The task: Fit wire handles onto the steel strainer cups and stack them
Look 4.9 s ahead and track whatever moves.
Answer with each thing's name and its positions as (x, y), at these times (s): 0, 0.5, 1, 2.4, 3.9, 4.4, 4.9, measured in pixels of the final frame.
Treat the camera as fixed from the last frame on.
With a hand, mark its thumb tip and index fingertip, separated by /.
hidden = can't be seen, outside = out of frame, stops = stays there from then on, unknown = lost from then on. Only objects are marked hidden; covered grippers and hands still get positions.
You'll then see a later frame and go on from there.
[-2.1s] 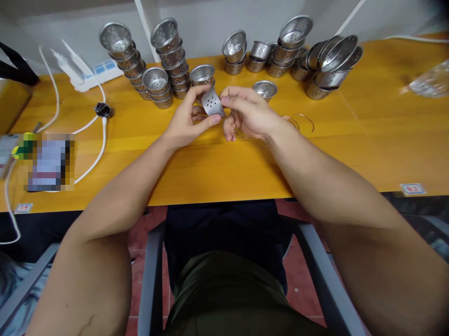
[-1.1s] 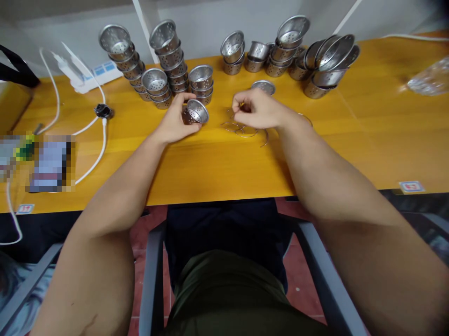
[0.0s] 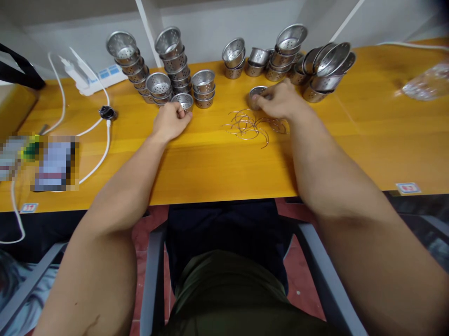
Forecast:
perforated steel strainer cup: (257, 96) (251, 96) (210, 108) (184, 96) (186, 99) stops
perforated steel strainer cup: (314, 93) (314, 93) (314, 93) (314, 93) hidden hidden (299, 86)
left hand: (188, 116)/(181, 120) (192, 116)/(183, 119) (219, 132)/(214, 94) (190, 94)/(184, 100) (190, 104)/(187, 92) (184, 106)/(186, 89) (182, 105)/(184, 93)
right hand: (257, 99)/(259, 103) (247, 108)/(252, 106) (202, 115)/(217, 116) (222, 103)/(230, 107) unknown

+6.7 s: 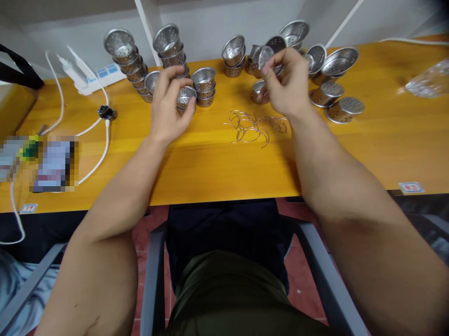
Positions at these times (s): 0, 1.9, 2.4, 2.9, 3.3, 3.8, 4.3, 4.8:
perforated steel strainer cup: (267, 59) (184, 90) stops
perforated steel strainer cup: (260, 91) (260, 91) (262, 91) (236, 101) (206, 112) (209, 114) (212, 109) (179, 77)
left hand: (192, 102)/(194, 75) (193, 99)/(193, 91) (192, 104)/(176, 68) (210, 116)/(204, 77) (221, 137)/(216, 94) (219, 139)/(218, 95) (217, 131)/(213, 90) (183, 91)/(175, 65)
right hand: (255, 74)/(260, 73) (233, 114)/(233, 116) (264, 91)/(260, 83) unknown

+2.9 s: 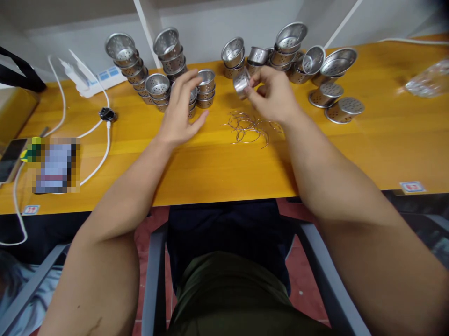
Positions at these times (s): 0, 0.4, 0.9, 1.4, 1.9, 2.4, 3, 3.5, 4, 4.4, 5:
perforated steel strainer cup: (235, 102) (206, 113) (209, 116) (212, 111) (179, 79) (185, 86) stops
perforated steel strainer cup: (326, 94) (326, 94) (326, 94) (326, 94) (326, 94) (326, 94) (326, 94) (294, 98) (258, 103) (225, 107) (218, 120)
left hand: (210, 118)/(204, 79) (221, 138)/(215, 95) (219, 140)/(218, 97) (217, 132)/(213, 92) (183, 93)/(175, 68) (192, 101)/(191, 77) (196, 102)/(176, 58) (204, 111)/(206, 95) (203, 112)/(206, 94) (222, 137)/(216, 87) (221, 146)/(221, 112)

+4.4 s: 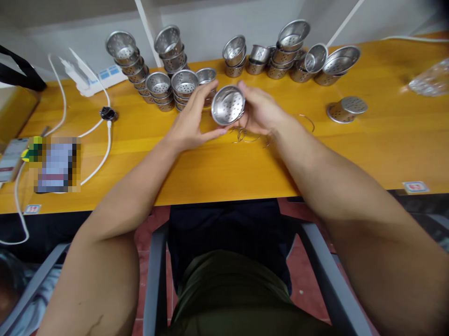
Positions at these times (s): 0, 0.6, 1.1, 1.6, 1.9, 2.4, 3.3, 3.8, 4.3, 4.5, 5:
perforated steel strainer cup: (228, 105) (221, 119) (219, 110) (218, 110) (220, 109) (160, 76) (155, 77) stops
perforated steel strainer cup: (347, 109) (347, 109) (347, 109) (347, 109) (347, 109) (347, 109) (347, 109) (347, 109) (279, 93) (270, 91) (264, 91)
left hand: (224, 136)/(218, 85) (223, 145)/(223, 111) (213, 126)/(217, 98) (211, 118)/(217, 99) (210, 112)/(216, 99) (164, 97)/(147, 66) (167, 93)/(136, 70) (167, 83)/(137, 60) (166, 89)/(142, 62) (170, 85)/(145, 63) (171, 85)/(149, 58)
right hand: (231, 81)/(225, 102) (211, 115)/(212, 100) (210, 98)/(216, 95) (213, 92)/(222, 97) (222, 89)/(226, 94) (237, 80)/(247, 85) (231, 100)/(240, 102) (270, 87)/(274, 77) unknown

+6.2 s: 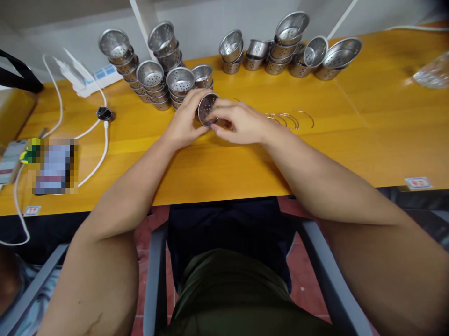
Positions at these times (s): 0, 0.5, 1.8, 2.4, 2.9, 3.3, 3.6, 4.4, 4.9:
perforated steel strainer cup: (206, 109) (206, 103) (143, 61) (148, 68) stops
left hand: (216, 130)/(212, 95) (214, 123)/(211, 89) (143, 91)/(118, 53) (170, 88)/(150, 65) (198, 103)/(176, 78) (163, 83)/(145, 71) unknown
right hand: (207, 130)/(206, 126) (198, 116)/(213, 114) (220, 116)/(232, 115) (216, 119)/(227, 119) (214, 122)/(226, 120) (215, 120)/(226, 121) (216, 121)/(227, 120) (263, 69)/(272, 68) (303, 85)/(322, 69)

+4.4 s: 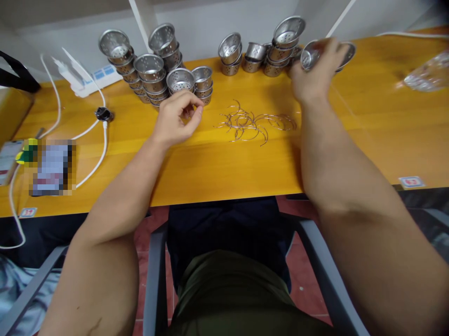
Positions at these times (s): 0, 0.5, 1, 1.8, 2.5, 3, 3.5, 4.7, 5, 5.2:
nested pair of steel strainer cups: (342, 57) (333, 63) (323, 66) (201, 102) (210, 115) (212, 114) (211, 115) (206, 104) (210, 111) (208, 112)
short tilted stack of steel strainer cups: (307, 59) (307, 59) (297, 61) stops
left hand: (203, 106)/(199, 111) (201, 108)/(198, 114) (203, 110)/(197, 116) (213, 130)/(199, 87) (224, 137)/(217, 100) (222, 133)/(217, 99) (221, 134)/(214, 99) (213, 124)/(201, 89) (217, 130)/(209, 96) (216, 129)/(208, 101)
right hand: (262, 72)/(270, 71) (300, 87)/(318, 72) (315, 88)/(317, 73) (204, 128)/(212, 117) (204, 123)/(214, 119) (206, 115)/(215, 111) (209, 106)/(218, 100) (237, 69)/(240, 76) (223, 119)/(233, 112) (222, 128)/(223, 109)

